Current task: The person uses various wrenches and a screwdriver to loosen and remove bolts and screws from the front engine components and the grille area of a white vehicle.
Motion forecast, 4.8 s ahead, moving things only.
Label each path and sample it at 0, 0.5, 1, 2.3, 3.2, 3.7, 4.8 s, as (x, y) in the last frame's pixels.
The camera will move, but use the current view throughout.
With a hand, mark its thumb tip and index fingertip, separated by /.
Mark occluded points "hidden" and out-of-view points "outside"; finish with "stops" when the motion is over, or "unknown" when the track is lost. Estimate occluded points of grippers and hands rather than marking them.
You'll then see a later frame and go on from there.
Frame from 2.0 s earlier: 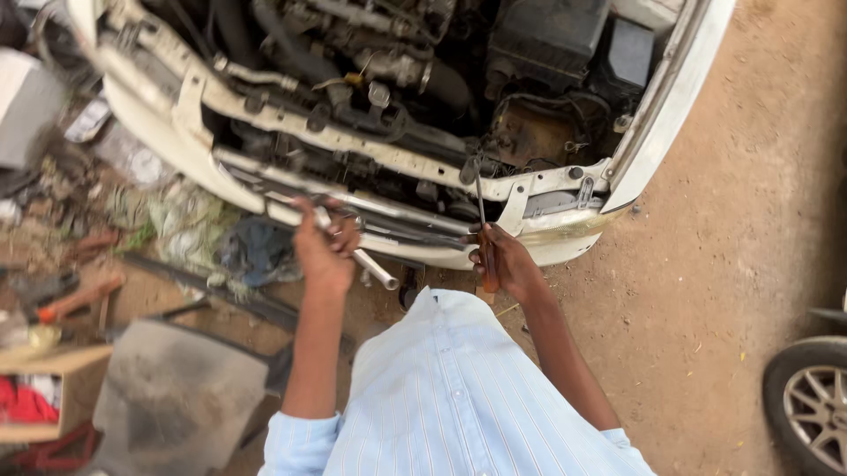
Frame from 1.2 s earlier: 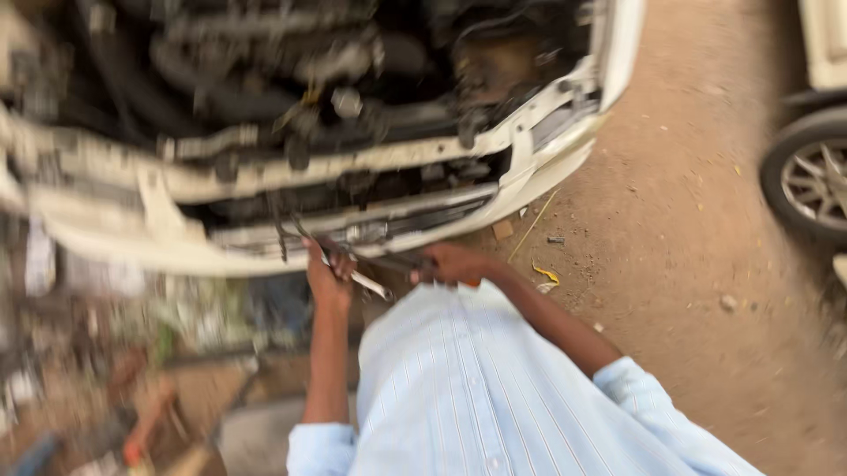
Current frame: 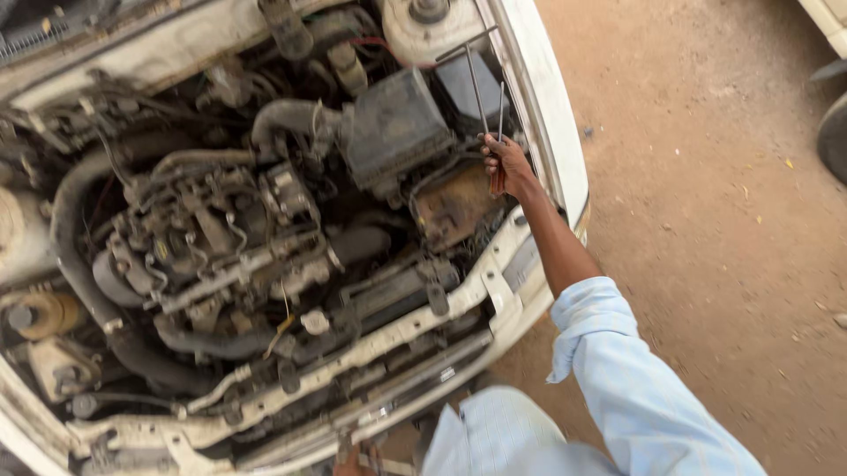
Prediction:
orange-handled screwdriver: (499, 148) (501, 159) (506, 220) (496, 239) (463, 255) stops
dark T-handle socket wrench: (478, 97) (481, 94) (465, 116) stops
shiny open-end wrench with socket tip: (388, 465) (384, 454) (381, 442) (374, 403) (360, 394) (299, 406) (265, 422)
long steel socket spanner: (347, 447) (349, 433) (355, 419) (351, 390) (345, 382) (287, 404) (240, 437)
left hand: (357, 410)/(361, 398) (367, 420)/(368, 408) (359, 422)/(361, 411) (356, 387)/(359, 376) (341, 380)/(348, 372) (283, 404)/(290, 386) (232, 423)/(241, 410)
right hand: (490, 135)/(487, 138) (502, 132)/(500, 132) (503, 219)/(504, 212) (485, 243)/(503, 225) (394, 395)/(400, 393) (321, 417)/(325, 415) (288, 445)/(292, 437)

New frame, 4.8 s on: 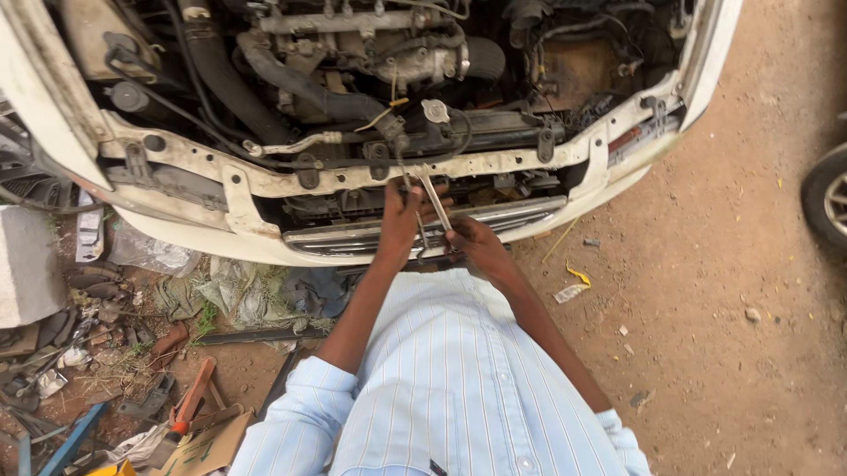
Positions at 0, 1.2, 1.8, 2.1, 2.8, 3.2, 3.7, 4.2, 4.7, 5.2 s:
shiny open-end wrench with socket tip: (435, 202) (396, 205) (422, 205) (435, 207) (468, 212) (457, 217) (441, 217) (371, 196) (190, 161) (201, 160)
long steel socket spanner: (413, 205) (415, 207) (439, 211) (436, 203) (477, 209) (466, 187) (441, 190) (447, 180) (373, 93) outside
left hand: (417, 187)/(418, 181) (416, 194)/(417, 187) (440, 198)/(443, 195) (439, 196)/(446, 196) (458, 233)/(488, 200) (446, 240)/(473, 205) (434, 236)/(453, 200) (370, 218)/(372, 178) (212, 145)/(200, 146) (208, 139)/(200, 146)
right hand: (447, 233)/(442, 230) (435, 229)/(432, 226) (453, 227)/(459, 246) (454, 229)/(451, 235) (482, 208)/(467, 208) (471, 216)/(459, 213) (453, 222)/(446, 231) (451, 204)/(447, 213) (388, 116)/(390, 128) outside/(286, 5)

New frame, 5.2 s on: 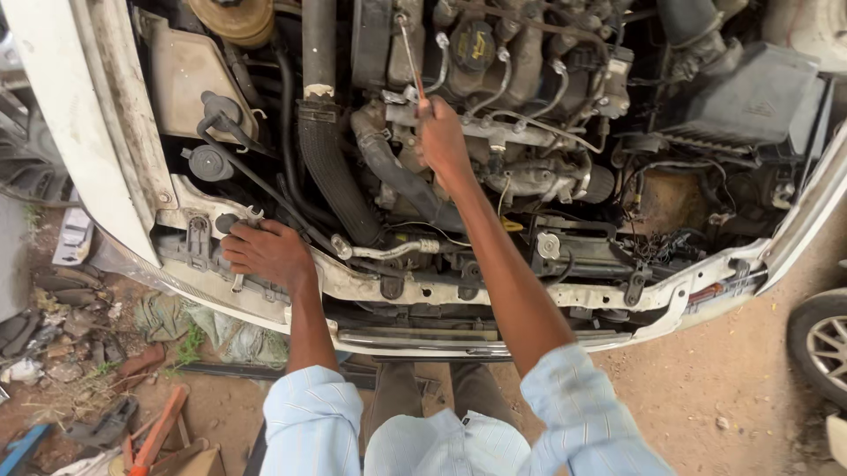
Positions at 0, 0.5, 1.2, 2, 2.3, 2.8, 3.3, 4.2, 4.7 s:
long steel socket spanner: (414, 71) (412, 71) (408, 83) (268, 28) (381, 36) (406, 54) (420, 57) (422, 56) (415, 62)
right hand: (424, 100)/(416, 120) (426, 101)/(414, 111) (418, 97)/(407, 116) (292, 73)/(277, 100) (382, 54)/(382, 96) (420, 74)/(414, 99) (431, 80)/(432, 97) (434, 66)/(446, 98) (514, 62)/(519, 81)

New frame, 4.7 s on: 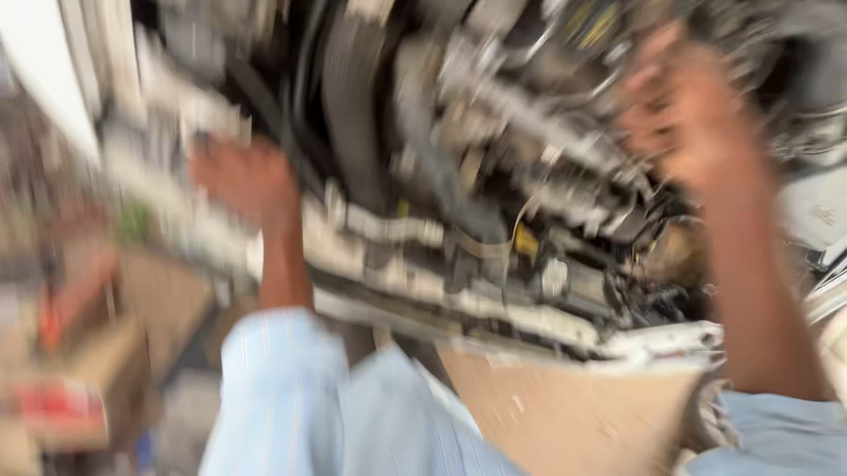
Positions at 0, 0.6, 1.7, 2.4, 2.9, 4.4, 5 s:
long steel socket spanner: (502, 24) (490, 32) (473, 15) (574, 28) (478, 45) (479, 33) (545, 37)
left hand: (243, 159)/(219, 153) (250, 160)/(240, 164) (246, 154)/(236, 159) (240, 157)/(230, 161) (243, 161)/(227, 164) stops
right hand: (629, 74)/(628, 103) (492, 78)/(472, 106) (470, 33)/(451, 73) (590, 78)/(582, 109) (474, 78)/(455, 101) (478, 75)/(458, 98) (564, 75)/(557, 98)

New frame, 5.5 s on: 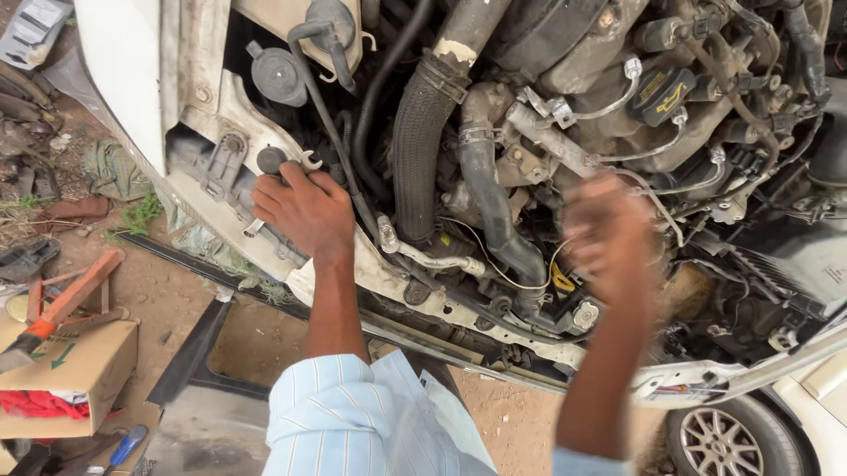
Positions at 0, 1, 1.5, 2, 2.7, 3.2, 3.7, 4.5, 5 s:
long steel socket spanner: (579, 100) (481, 128) (468, 116) (468, 107) (482, 102) (483, 118) (465, 107) stops
right hand: (611, 174)/(584, 191) (499, 147)/(490, 150) (472, 141)/(461, 126) (466, 129)/(469, 112) (487, 113)/(492, 136) (485, 124)/(497, 139) (466, 114)/(466, 136) (476, 108)/(471, 134) (474, 117)/(468, 141)

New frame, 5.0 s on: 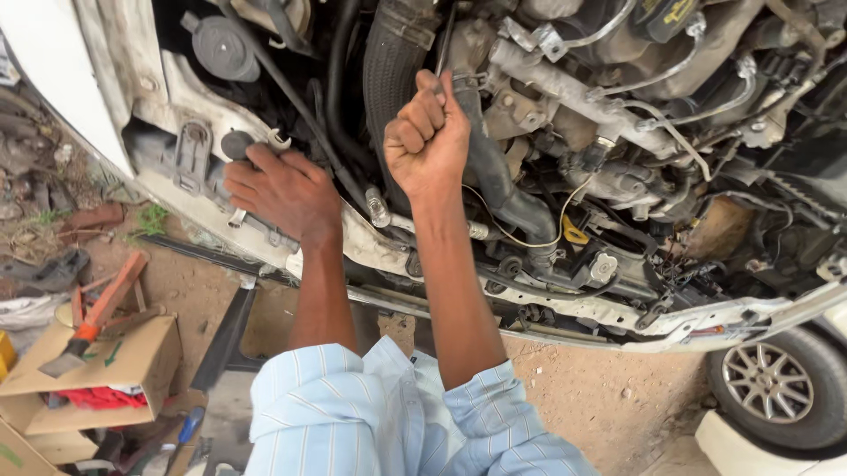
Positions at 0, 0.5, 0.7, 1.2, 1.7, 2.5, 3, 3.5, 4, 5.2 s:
shiny open-end wrench with socket tip: (258, 180) (256, 177) (260, 178) (255, 181) (246, 180) (244, 173) (245, 178) (242, 172) (242, 179) (237, 180)
long steel socket spanner: (441, 66) (448, 54) (448, 61) (449, 58) (452, 35) (448, 82) (445, 111) (454, 53) (449, 56) (526, 162)
left hand: (281, 151)/(266, 155) (278, 155)/(253, 155) (283, 157)/(260, 158) (286, 155)/(271, 160) (275, 155)/(262, 161) (279, 150)/(264, 152) (276, 151)/(261, 158) (271, 149)/(261, 156) (270, 153)/(257, 157) (263, 154)/(252, 163)
right hand: (452, 74)/(445, 103) (468, 41)/(469, 85) (446, 67)/(449, 101) (467, 50)/(478, 79) (479, 28)/(460, 93) (556, 49)/(533, 109) (439, 138)/(462, 184) (471, 93)/(481, 108) (467, 79)/(466, 109) (515, 203)/(516, 186)

